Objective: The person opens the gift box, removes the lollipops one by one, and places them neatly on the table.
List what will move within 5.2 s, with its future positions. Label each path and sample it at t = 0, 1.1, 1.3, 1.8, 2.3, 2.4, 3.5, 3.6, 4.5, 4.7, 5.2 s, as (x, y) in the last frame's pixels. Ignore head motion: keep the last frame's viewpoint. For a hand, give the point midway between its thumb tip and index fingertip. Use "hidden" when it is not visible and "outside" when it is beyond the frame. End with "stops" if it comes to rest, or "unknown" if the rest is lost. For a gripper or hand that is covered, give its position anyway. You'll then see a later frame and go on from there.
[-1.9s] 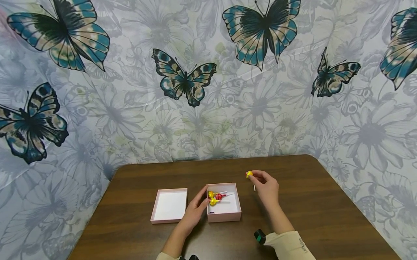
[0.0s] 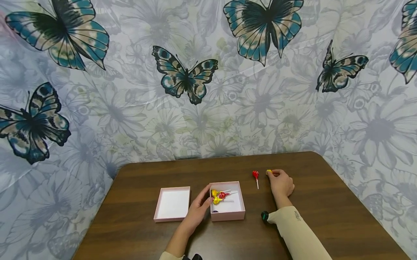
right hand: (272, 173) (271, 174) (271, 173) (274, 167) (259, 167) (254, 168) (223, 191) (222, 192) (215, 210) (215, 212) (216, 214)

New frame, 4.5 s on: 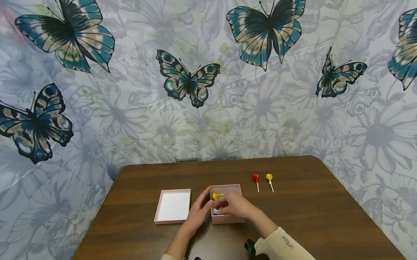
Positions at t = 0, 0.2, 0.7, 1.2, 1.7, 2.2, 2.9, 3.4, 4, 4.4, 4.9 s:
purple lollipop: hidden hidden hidden hidden (215, 211) (216, 206) (223, 191) (237, 181) (258, 173) (272, 173) (280, 174)
right hand: (215, 213) (216, 215) (217, 217) (216, 217) (215, 214) (215, 208) (223, 192) (237, 183) (260, 174) (274, 173) (282, 175)

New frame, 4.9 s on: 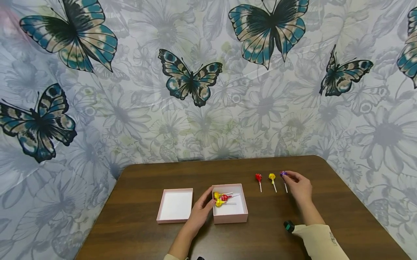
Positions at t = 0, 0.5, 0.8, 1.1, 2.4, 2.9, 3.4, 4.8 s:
right hand: (286, 175) (289, 176) (288, 176) (288, 176) (291, 176) (290, 175) (277, 173) (220, 198)

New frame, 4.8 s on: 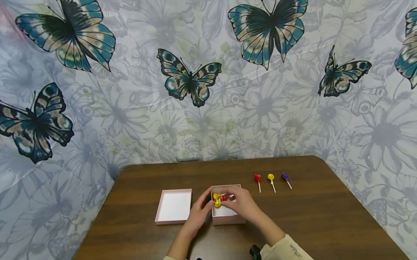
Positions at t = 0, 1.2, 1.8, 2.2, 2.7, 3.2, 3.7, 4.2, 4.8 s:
yellow lollipop with red markings: (218, 204) (218, 204) (217, 204) (217, 204) (217, 199) (219, 194) (224, 186) (238, 178) (268, 170)
right hand: (219, 199) (216, 206) (215, 207) (216, 205) (215, 202) (218, 196) (224, 188) (240, 180) (271, 172)

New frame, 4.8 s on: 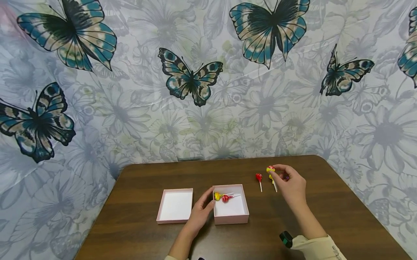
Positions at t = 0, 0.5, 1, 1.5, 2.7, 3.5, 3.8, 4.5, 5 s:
yellow lollipop with red markings: (270, 170) (293, 168) (301, 169) (301, 173) stops
right hand: (273, 171) (297, 168) (304, 169) (305, 174) (303, 175) (305, 177) (309, 176) (303, 172) (288, 175)

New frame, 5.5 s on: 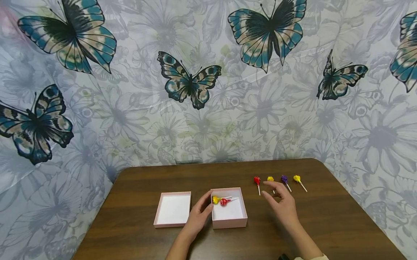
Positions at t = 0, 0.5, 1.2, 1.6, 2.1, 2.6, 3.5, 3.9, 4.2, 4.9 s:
red lollipop with white markings: (223, 202) (223, 202) (223, 202) (223, 202) (223, 202) (223, 201) (222, 200) (220, 198) (219, 194) (223, 186)
right hand: (264, 189) (249, 193) (228, 197) (225, 199) (220, 201) (221, 203) (218, 202) (217, 200) (217, 197) (222, 187)

